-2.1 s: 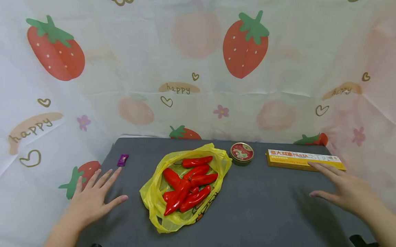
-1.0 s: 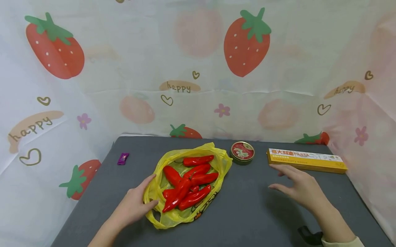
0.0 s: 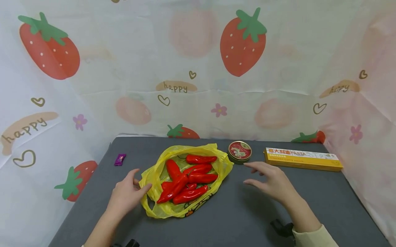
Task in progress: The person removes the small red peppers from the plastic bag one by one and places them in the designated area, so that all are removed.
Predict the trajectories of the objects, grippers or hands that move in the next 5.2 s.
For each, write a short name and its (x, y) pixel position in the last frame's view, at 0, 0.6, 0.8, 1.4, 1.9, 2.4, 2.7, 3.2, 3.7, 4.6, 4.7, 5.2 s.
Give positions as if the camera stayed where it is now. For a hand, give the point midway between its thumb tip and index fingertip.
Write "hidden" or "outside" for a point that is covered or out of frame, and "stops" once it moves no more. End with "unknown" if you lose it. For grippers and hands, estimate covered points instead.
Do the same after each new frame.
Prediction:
small red pepper: (174, 189) (174, 189) (174, 189) (174, 189) (175, 188) (173, 193) (178, 191) (202, 186) (236, 189) (283, 190) (285, 190) (310, 193)
left hand: (148, 175) (149, 187) (150, 186) (151, 185) (152, 183) (154, 181) (152, 181) (153, 181) (153, 180) (153, 177) stops
right hand: (239, 171) (219, 173) (210, 174) (191, 179) (181, 174) (176, 173) (178, 171) (196, 163) (226, 166) (275, 172) (276, 173) (299, 176)

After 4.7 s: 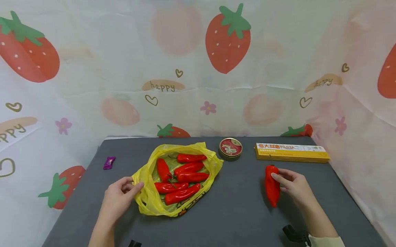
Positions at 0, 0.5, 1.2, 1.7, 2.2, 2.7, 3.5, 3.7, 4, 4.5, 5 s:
small red pepper: (272, 185) (297, 186) (324, 197) (326, 198) (328, 196) (330, 194) (333, 198) stops
right hand: (267, 168) (288, 169) (315, 179) (316, 180) (320, 179) (320, 176) (289, 164) (278, 162) (269, 160) (246, 163) (224, 171)

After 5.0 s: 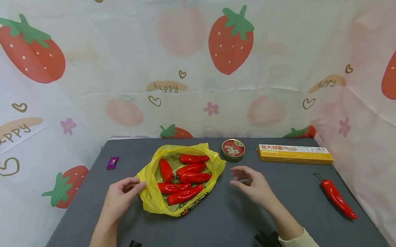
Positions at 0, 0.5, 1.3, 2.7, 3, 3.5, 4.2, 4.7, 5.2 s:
small red pepper: (195, 178) (195, 178) (191, 178) (196, 175) (209, 175) (230, 176) (268, 184) (294, 189) (315, 196)
right hand: (226, 172) (209, 173) (192, 169) (196, 172) (207, 171) (227, 172) (262, 176) (286, 182) (308, 187)

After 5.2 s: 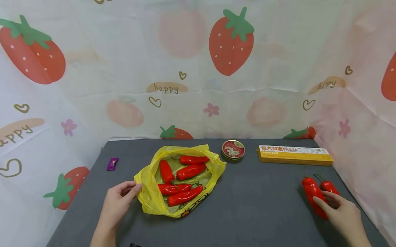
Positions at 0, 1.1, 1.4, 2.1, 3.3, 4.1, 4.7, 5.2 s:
small red pepper: (315, 197) (323, 198) (323, 198) (325, 204) stops
right hand: (308, 188) (315, 195) (317, 196) (305, 184) (251, 172) (219, 172) (193, 177) (186, 167)

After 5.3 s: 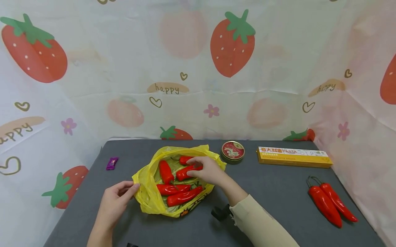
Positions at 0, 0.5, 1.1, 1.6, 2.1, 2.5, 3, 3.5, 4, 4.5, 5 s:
small red pepper: (185, 160) (186, 160) (186, 160) (189, 160) (187, 158) (186, 161) (187, 162) (197, 162) (213, 169) (230, 173) (245, 176)
right hand: (185, 165) (182, 156) (186, 155) (189, 157) (186, 155) (184, 160) (184, 160) (193, 159) (206, 162) (223, 165) (237, 168)

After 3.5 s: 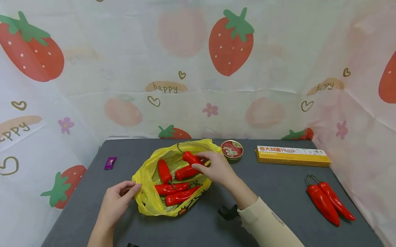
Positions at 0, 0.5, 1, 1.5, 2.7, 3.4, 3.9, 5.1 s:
small red pepper: (194, 161) (210, 169) (228, 173) (243, 176) (281, 190) (305, 197) (309, 197) (311, 200)
right hand: (191, 159) (204, 161) (222, 164) (236, 167) (272, 179) (295, 188) (301, 190) (306, 195)

